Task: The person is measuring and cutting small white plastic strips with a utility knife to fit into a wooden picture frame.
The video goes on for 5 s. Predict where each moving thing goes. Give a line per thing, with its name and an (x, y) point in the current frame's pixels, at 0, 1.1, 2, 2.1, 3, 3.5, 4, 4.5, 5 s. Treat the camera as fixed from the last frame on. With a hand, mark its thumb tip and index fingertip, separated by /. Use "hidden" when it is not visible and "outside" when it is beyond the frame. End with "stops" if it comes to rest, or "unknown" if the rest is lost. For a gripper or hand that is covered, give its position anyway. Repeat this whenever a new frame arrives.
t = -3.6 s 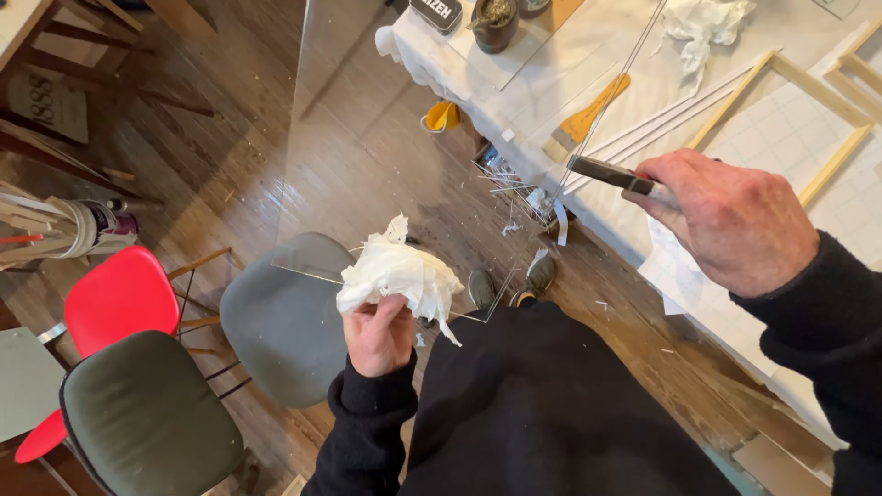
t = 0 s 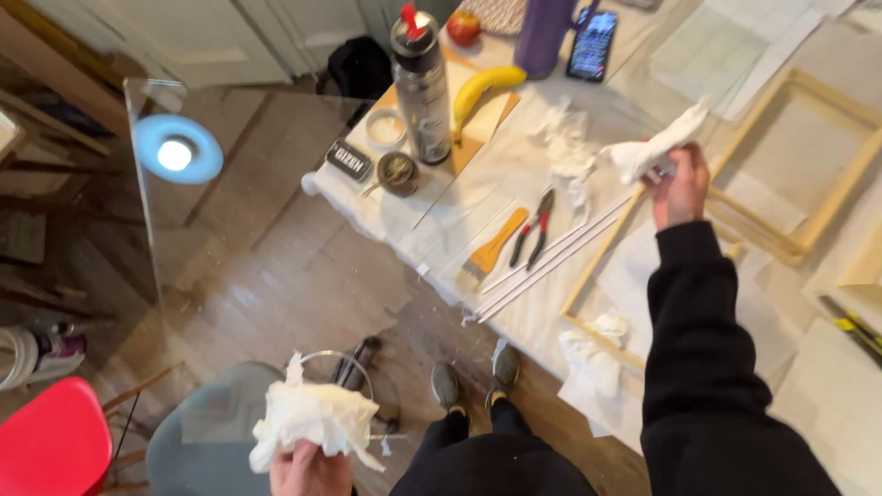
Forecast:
clear glass pane: (283, 248) (415, 182) (442, 215) (467, 212) (466, 386) (460, 388) (479, 388) (472, 382) (467, 395)
crumpled white paper towel with a tail: (314, 417) (423, 361) (380, 381) (252, 402) (413, 340) (416, 346) (439, 343) (430, 340) (431, 352)
crumpled white paper towel: (655, 146) (589, 294) (523, 290) (531, 293) (502, 446) (507, 453) (494, 410) (473, 371) (495, 448)
left hand: (317, 438)/(297, 393) (425, 381)/(397, 342) (365, 413)/(344, 367) (241, 440)/(238, 383) (403, 339)/(395, 342) (399, 333)/(408, 329) (422, 347)/(412, 344) stops
right hand: (670, 151)/(670, 142) (673, 285)/(639, 275) (554, 301)/(552, 289) (556, 301)/(552, 288) (514, 443)/(504, 436) (517, 452)/(507, 443) (509, 406)/(501, 401) (495, 388)/(494, 386) (502, 432)/(497, 412)

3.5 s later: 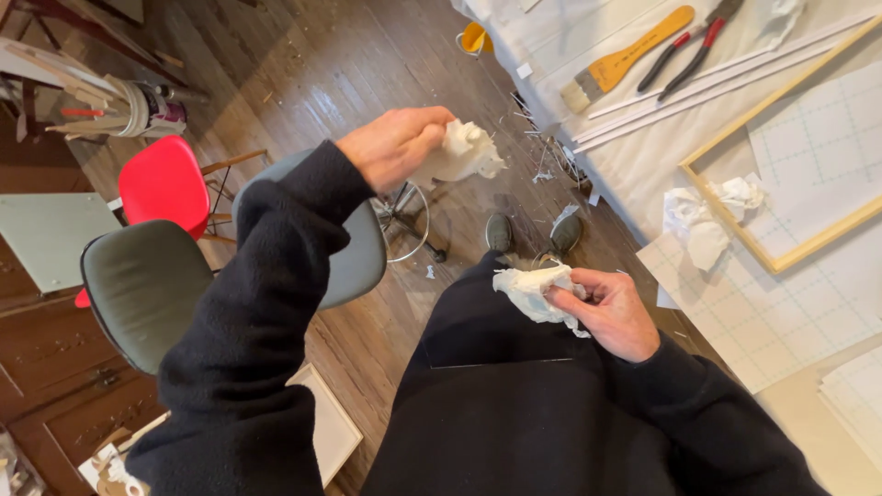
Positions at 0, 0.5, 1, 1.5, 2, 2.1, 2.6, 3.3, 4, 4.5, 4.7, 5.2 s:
clear glass pane: (503, 214) (525, 219) (519, 210) (510, 222) (503, 213) (508, 220) (507, 213) (502, 203) (504, 216) (494, 210) (483, 213) (492, 207)
crumpled white paper towel with a tail: (462, 152) (489, 156) (479, 150) (478, 163) (482, 159) (479, 161) (456, 152) (451, 137) (443, 152) (438, 145) (441, 153) (458, 153)
crumpled white paper towel: (539, 293) (536, 248) (523, 201) (528, 283) (523, 238) (524, 171) (502, 137) (533, 213) (524, 255) (534, 300) (501, 204) (523, 271)
left hand: (443, 127)/(456, 131) (468, 155)/(458, 152) (465, 156)/(451, 153) (464, 159)/(453, 155) (464, 165)/(451, 159) (464, 166)/(451, 162) (455, 164)/(445, 158) (431, 144)/(424, 145) (419, 142)/(415, 141) (417, 147)/(409, 150) (419, 153)/(410, 152) (441, 158)/(430, 156)
right hand: (551, 294)/(541, 285) (555, 245)/(547, 241) (544, 224)/(543, 223) (540, 269)/(539, 249) (542, 233)/(535, 218) (537, 194)/(531, 185) (528, 126)/(533, 131) (576, 209)/(561, 214) (545, 270)/(538, 256) (548, 305)/(541, 293) (514, 209)/(504, 191) (539, 272)/(531, 257)

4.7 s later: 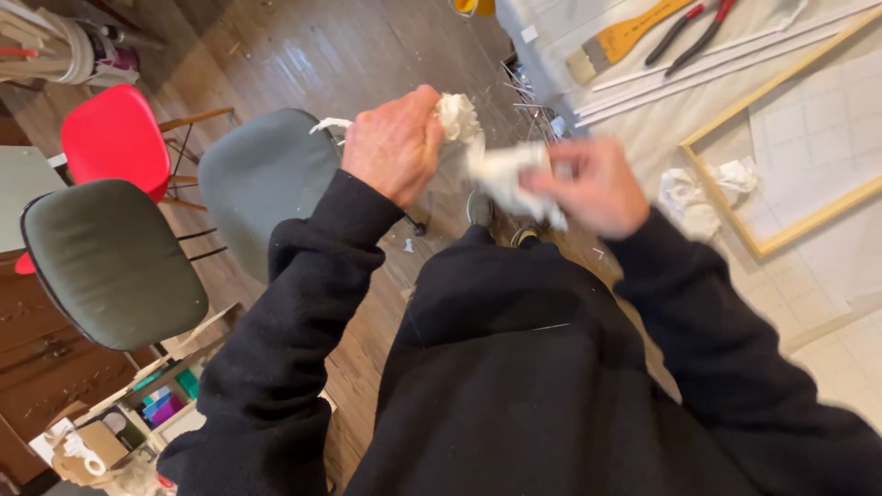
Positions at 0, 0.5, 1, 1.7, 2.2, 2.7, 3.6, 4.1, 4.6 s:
clear glass pane: (496, 186) (504, 181) (511, 192) (520, 200) (530, 201) (529, 200) (519, 189) (515, 179) (506, 187)
crumpled white paper towel with a tail: (456, 117) (474, 118) (480, 124) (486, 130) (492, 127) (496, 129) (473, 108) (458, 97) (459, 99)
crumpled white paper towel: (514, 178) (530, 251) (528, 131) (534, 136) (537, 136) (628, 23) (521, 189) (527, 242) (537, 295)
left hand: (432, 114)/(422, 114) (456, 123)/(443, 119) (466, 132)/(455, 128) (474, 141)/(462, 134) (480, 137)/(472, 130) (477, 134)/(469, 125) (454, 106)/(443, 108) (436, 98)/(432, 91) (446, 92)/(441, 78)
right hand: (529, 184)/(518, 165) (547, 252)/(538, 236) (548, 173)/(539, 160) (547, 151)/(540, 137) (557, 165)/(553, 164) (655, 39)/(642, 49) (541, 202)/(537, 197) (542, 251)/(535, 241) (550, 303)/(539, 290)

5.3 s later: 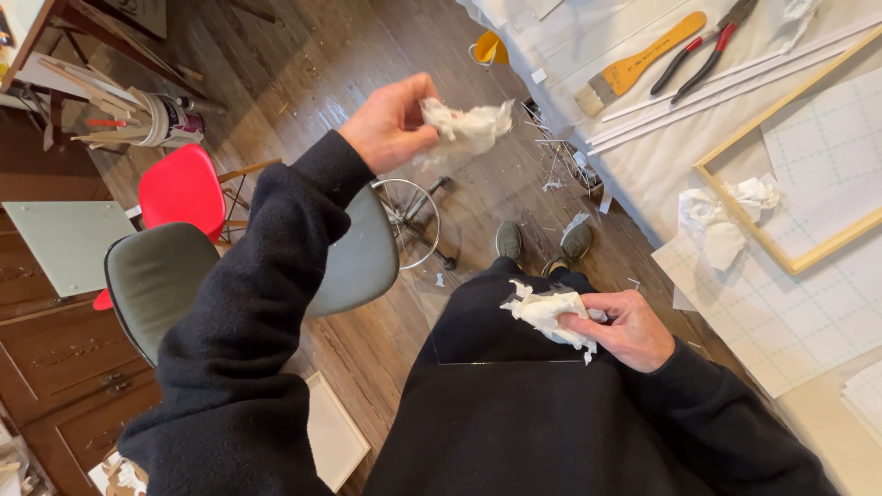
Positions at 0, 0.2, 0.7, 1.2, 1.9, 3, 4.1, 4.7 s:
crumpled white paper towel with a tail: (466, 128) (475, 134) (471, 141) (463, 155) (498, 142) (503, 135) (513, 154) (512, 153)
crumpled white paper towel: (551, 314) (553, 315) (549, 314) (548, 292) (515, 207) (532, 172) (523, 261) (523, 238)
left hand: (439, 134)/(435, 118) (437, 145)/(442, 132) (453, 148)/(464, 126) (450, 165)/(458, 156) (475, 157)/(472, 144) (482, 142)/(480, 130) (482, 157)/(487, 143) (484, 170)/(490, 150)
right hand: (567, 321)/(557, 310) (568, 321)/(557, 309) (566, 323)/(556, 310) (569, 292)/(561, 279) (552, 225)/(519, 193) (559, 238)/(544, 224) (538, 279)/(531, 272) (534, 179)/(524, 161)

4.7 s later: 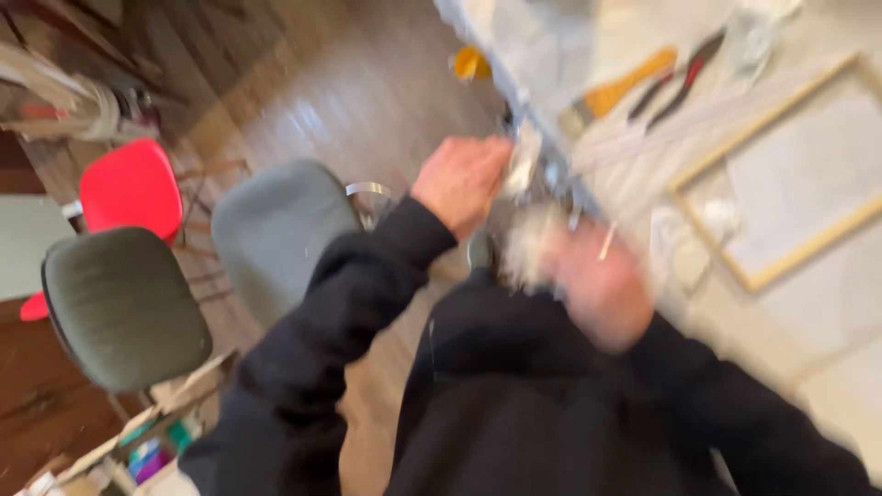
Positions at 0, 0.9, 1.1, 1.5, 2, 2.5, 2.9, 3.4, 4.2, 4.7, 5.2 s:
clear glass pane: (517, 220) (529, 204) (519, 203) (522, 200) (531, 216) (498, 224) (503, 209) outside outside outside outside
crumpled white paper towel with a tail: (522, 161) (538, 119) (507, 129) (513, 129) (511, 148) (465, 166) (457, 141) outside (428, 3) (417, 37) outside
crumpled white paper towel: (532, 245) (562, 155) (531, 269) (538, 252) (576, 103) (682, 252) (645, 270) (759, 159) hidden hidden outside
left hand: (494, 177)/(500, 157) (500, 142)/(503, 130) (488, 138)/(486, 131) (488, 153)/(484, 147) (492, 155)/(497, 142) (456, 177)/(462, 174) (444, 155)/(458, 150) outside (456, 61)/(448, 9) (434, 87)/(426, 51) outside
right hand: (546, 188)/(536, 170) (533, 267)/(527, 262) (558, 250)/(545, 240) (565, 248)/(545, 234) (614, 137)/(595, 113) (695, 272)/(698, 257) (668, 281)/(663, 264) (786, 185)/(786, 155) unknown

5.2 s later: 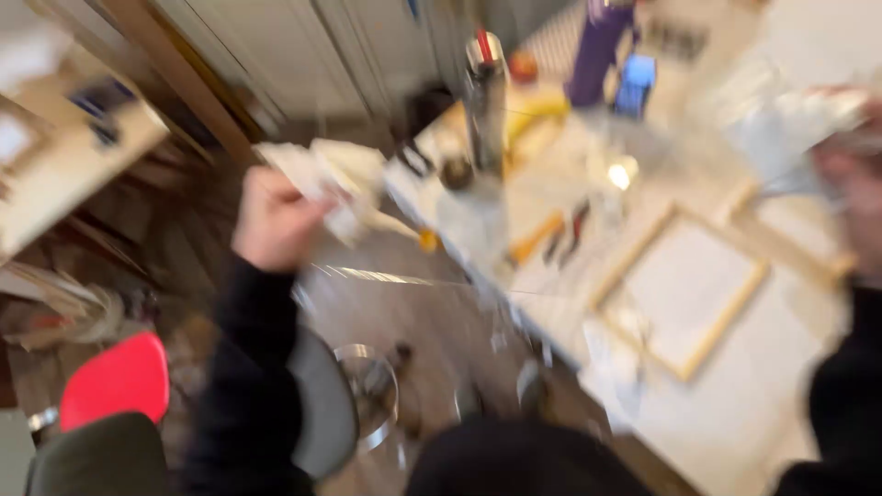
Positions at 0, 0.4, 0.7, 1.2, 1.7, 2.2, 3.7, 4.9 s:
clear glass pane: (531, 165) (426, 356) (437, 377) (445, 369) (443, 365) (442, 362) (446, 360) (439, 357)
crumpled white paper towel with a tail: (333, 182) (401, 296) (401, 323) (410, 311) (404, 314) (402, 312) (406, 311) (395, 313)
crumpled white paper towel: (772, 124) (550, 410) (517, 439) (497, 433) (503, 440) (497, 439) (464, 372) (482, 432)
left hand: (338, 212)/(349, 203) (392, 306)/(402, 306) (399, 331)/(405, 331) (401, 319)/(394, 314) (396, 322)/(390, 317) (396, 319)/(391, 308) (398, 327)/(392, 317) (387, 324)/(382, 322)
right hand: (779, 182)/(780, 148) (574, 415)/(558, 399) (537, 435)/(521, 426) (500, 426)/(501, 423) (502, 418)/(505, 412) (496, 420)/(494, 414) (471, 375)/(474, 369) (491, 430)/(491, 423)

